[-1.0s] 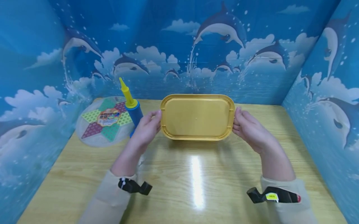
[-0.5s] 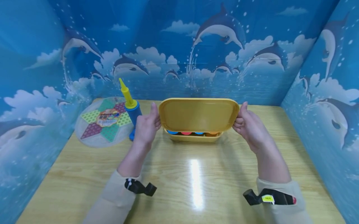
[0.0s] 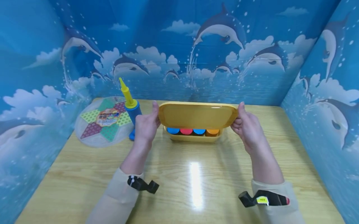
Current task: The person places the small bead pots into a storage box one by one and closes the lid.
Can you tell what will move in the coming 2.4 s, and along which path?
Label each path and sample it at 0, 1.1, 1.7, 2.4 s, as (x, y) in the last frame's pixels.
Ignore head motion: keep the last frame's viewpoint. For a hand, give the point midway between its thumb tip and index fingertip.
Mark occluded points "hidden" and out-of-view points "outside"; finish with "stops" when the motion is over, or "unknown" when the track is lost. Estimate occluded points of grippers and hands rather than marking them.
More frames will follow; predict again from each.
left hand: (160, 107) (163, 114) (167, 119) (169, 119)
right hand: (235, 108) (232, 116) (221, 123) (215, 121)

